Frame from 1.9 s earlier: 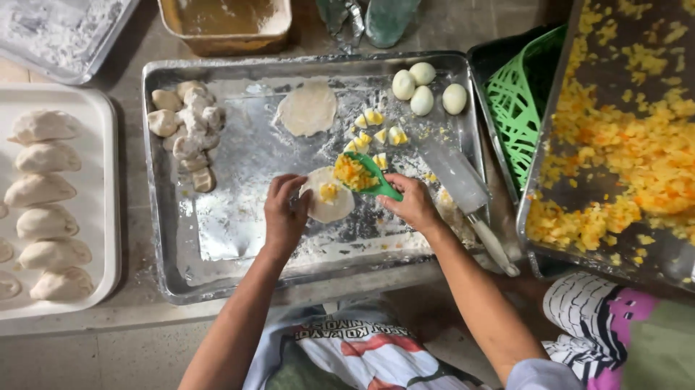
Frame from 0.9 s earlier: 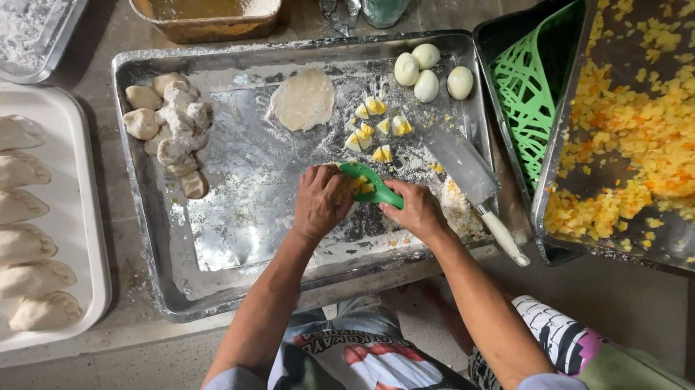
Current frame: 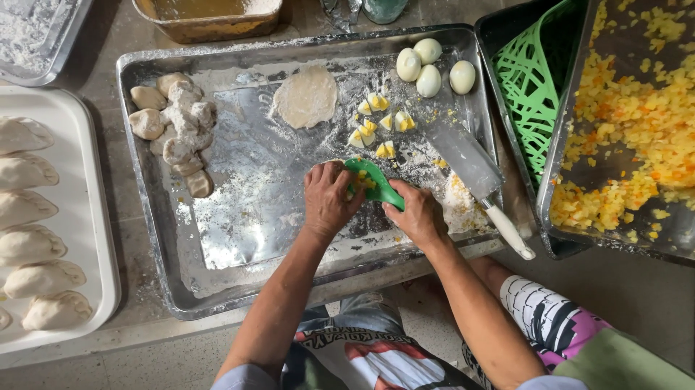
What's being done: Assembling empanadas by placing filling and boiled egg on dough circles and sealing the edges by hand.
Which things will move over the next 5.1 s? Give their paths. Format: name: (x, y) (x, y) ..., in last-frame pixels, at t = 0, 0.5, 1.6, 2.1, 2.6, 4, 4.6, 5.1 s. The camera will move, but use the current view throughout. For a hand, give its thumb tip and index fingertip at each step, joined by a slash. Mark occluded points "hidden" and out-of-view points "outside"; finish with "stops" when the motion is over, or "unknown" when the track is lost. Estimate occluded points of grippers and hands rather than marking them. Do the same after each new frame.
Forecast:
green plastic spoon: (384, 192) (402, 189) (631, 205) stops
empanada dough wrapper with filling: (338, 186) (339, 184) (340, 188) (338, 188) (337, 188) (350, 172) (344, 171) (341, 168)
left hand: (360, 184)/(350, 181) (349, 185)/(348, 179) (330, 177)/(336, 175) (325, 183)/(328, 161) (322, 179)/(319, 168) (345, 161)/(345, 149) (335, 167)/(339, 151) (327, 164)/(325, 145)
right hand: (384, 206)/(386, 184) (400, 208)/(409, 190) (358, 179)/(348, 172) (360, 186)/(357, 183) (359, 208)/(356, 207) (358, 169)/(357, 169) (348, 184)/(351, 152) (342, 176)/(344, 151)

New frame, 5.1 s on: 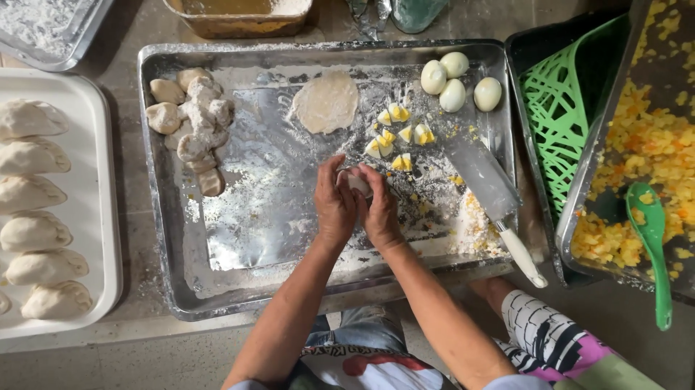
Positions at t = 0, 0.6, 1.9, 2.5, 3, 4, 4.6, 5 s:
empanada dough wrapper with filling: (354, 181) (348, 187) (368, 190) (373, 200) (367, 199) (354, 197) (354, 197) (350, 203)
left hand: (340, 175)/(340, 156) (337, 181)/(334, 171) (377, 208)/(383, 183) (378, 208)/(375, 193) (368, 214)/(375, 185) (368, 214)/(351, 179) (367, 213)/(347, 181) (362, 214)/(341, 179)
right hand: (354, 188)/(359, 164) (349, 190)/(352, 170) (391, 218)/(376, 203) (394, 214)/(380, 201) (393, 210)/(382, 196) (388, 204)/(367, 195) (387, 194)/(364, 181) (380, 193)/(357, 193)

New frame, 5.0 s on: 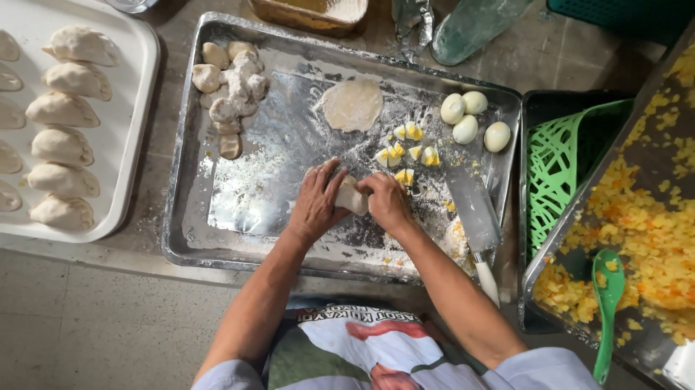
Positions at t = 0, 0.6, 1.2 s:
left hand: (358, 207)/(348, 170) (353, 208)/(346, 179) (335, 206)/(335, 187)
right hand: (380, 194)/(359, 188) (378, 188)/(357, 179) (367, 185)/(347, 186)

